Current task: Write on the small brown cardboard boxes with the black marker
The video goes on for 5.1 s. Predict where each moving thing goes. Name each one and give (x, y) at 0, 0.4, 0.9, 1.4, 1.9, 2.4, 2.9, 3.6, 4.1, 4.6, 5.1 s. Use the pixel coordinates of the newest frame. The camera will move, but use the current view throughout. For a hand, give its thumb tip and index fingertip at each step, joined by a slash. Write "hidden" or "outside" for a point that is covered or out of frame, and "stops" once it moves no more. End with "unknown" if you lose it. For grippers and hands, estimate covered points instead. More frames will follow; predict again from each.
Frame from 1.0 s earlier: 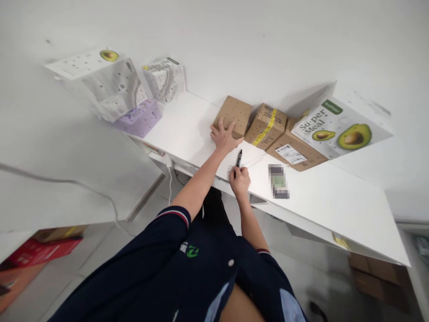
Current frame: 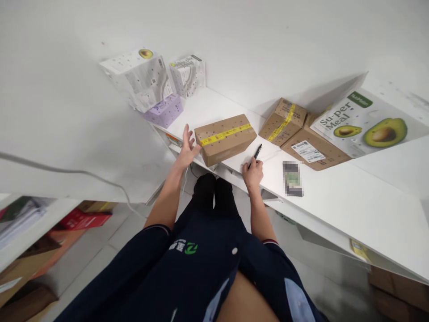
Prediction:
plain brown cardboard box with yellow tape: (225, 140) (225, 137) (220, 138) (220, 137) (221, 136) (220, 136) (215, 128) (222, 137) (220, 138) (220, 133) (224, 137)
black marker: (255, 156) (255, 156) (255, 156) (255, 156) (254, 157) (258, 158) (262, 159) (263, 160) (269, 163) (267, 154) (260, 156)
left hand: (202, 153)/(189, 126) (213, 157)/(195, 130) (201, 146)/(198, 139) unknown
right hand: (247, 164)/(251, 158) (247, 164)/(251, 158) (248, 164)/(251, 158) (247, 164)/(250, 158) (257, 164)/(253, 154) (259, 163)/(257, 154) (260, 162)/(262, 155) (261, 160)/(263, 157) (266, 159)/(270, 162) (266, 149)/(267, 146) (260, 149)/(258, 146)

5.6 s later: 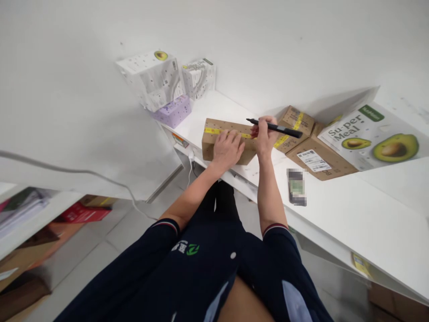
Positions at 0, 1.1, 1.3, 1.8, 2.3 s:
black marker: (273, 127) (261, 124) (261, 124) (264, 125) (263, 160)
right hand: (263, 117)/(258, 121) (244, 121)/(245, 127) (245, 121)/(246, 127) (248, 120)/(247, 126) (265, 156)/(265, 148)

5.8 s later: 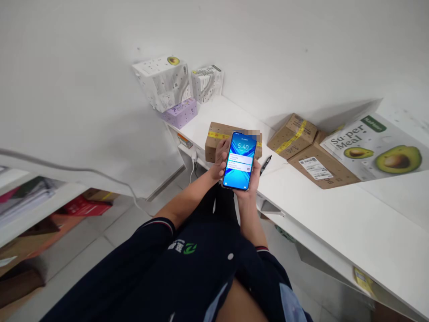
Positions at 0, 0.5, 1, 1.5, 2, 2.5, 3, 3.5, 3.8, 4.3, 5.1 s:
plain brown cardboard box with yellow tape: (230, 141) (232, 144) (234, 145) (234, 145) (226, 116) (217, 90) stops
small brown box with printed Chinese text and yellow tape: (292, 136) (292, 136) (292, 136) (292, 136) (292, 136) (292, 136) (295, 133) (274, 125) (242, 132) (231, 144) (236, 144)
smartphone: (239, 161) (261, 163) (304, 194) (304, 202) stops
right hand: (250, 157)/(232, 149) (273, 162)/(255, 153) (296, 193)/(311, 192) (295, 193)/(307, 193) (253, 173)/(255, 168) (257, 172)/(257, 167) (257, 174)/(257, 168) (259, 174)/(258, 168) (260, 174)/(260, 169) (260, 174)/(260, 168) (245, 170)/(249, 158)

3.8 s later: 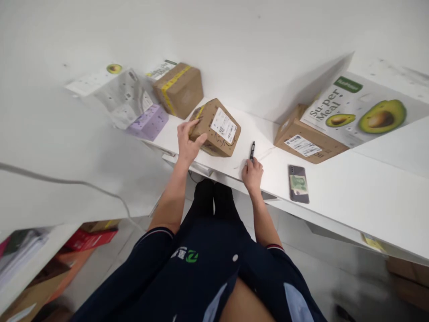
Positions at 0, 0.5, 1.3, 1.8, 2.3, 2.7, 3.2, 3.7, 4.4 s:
small brown box with printed Chinese text and yellow tape: (215, 128) (208, 144) (212, 143) (219, 148) (220, 148) (220, 147) (222, 152) stops
black marker: (251, 153) (251, 153) (251, 153) (251, 153) (251, 153) (251, 153) (251, 153) (251, 153) (262, 157)
left hand: (207, 133)/(198, 122) (184, 149)/(187, 148) (198, 160)/(195, 149) (202, 158)/(197, 147) (201, 158)/(192, 146) (205, 164)/(200, 150) (199, 154)/(200, 147) (199, 157)/(198, 148) (234, 165)/(230, 149)
right hand: (247, 166)/(246, 160) (247, 166)/(247, 160) (228, 168)/(230, 154) (236, 157)/(241, 146) (252, 153)/(257, 147) (240, 169)/(236, 159) (241, 159)/(244, 149) (252, 151)/(256, 145) (265, 155)/(261, 150)

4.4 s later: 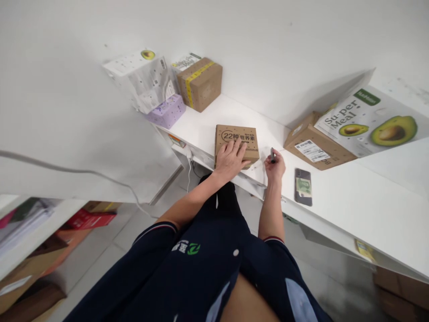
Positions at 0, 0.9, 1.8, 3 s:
black marker: (273, 157) (268, 128) (263, 125) (267, 154)
right hand: (275, 155)/(272, 150) (255, 123)/(256, 127) (249, 127)/(249, 131) (270, 151)/(269, 142)

